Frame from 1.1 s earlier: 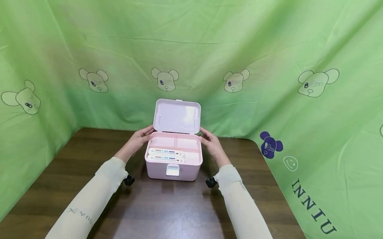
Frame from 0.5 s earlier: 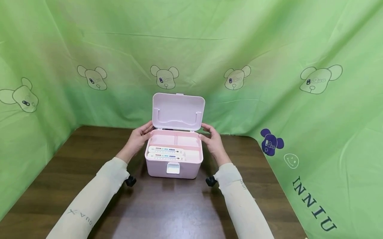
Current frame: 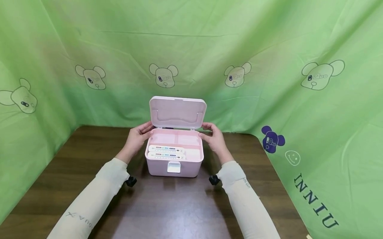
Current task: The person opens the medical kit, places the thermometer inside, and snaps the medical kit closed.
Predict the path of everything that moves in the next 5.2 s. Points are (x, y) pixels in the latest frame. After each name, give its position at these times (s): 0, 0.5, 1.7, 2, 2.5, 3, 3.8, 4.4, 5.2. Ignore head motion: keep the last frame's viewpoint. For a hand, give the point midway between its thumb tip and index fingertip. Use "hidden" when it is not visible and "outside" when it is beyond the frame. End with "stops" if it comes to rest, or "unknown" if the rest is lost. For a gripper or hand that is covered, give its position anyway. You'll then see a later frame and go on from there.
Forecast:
left hand: (164, 126) (163, 126) (163, 133) (163, 135) (161, 140) (161, 145) (163, 144) (164, 144) (167, 145)
right hand: (211, 129) (213, 128) (208, 138) (209, 139) (210, 143) (209, 149) stops

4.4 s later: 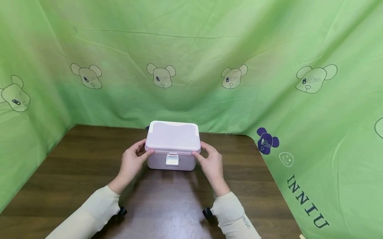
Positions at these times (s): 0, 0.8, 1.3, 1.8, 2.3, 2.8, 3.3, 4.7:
right hand: (206, 147) (207, 150) (192, 156) (181, 161) (180, 159) (184, 155) (185, 150) (185, 154)

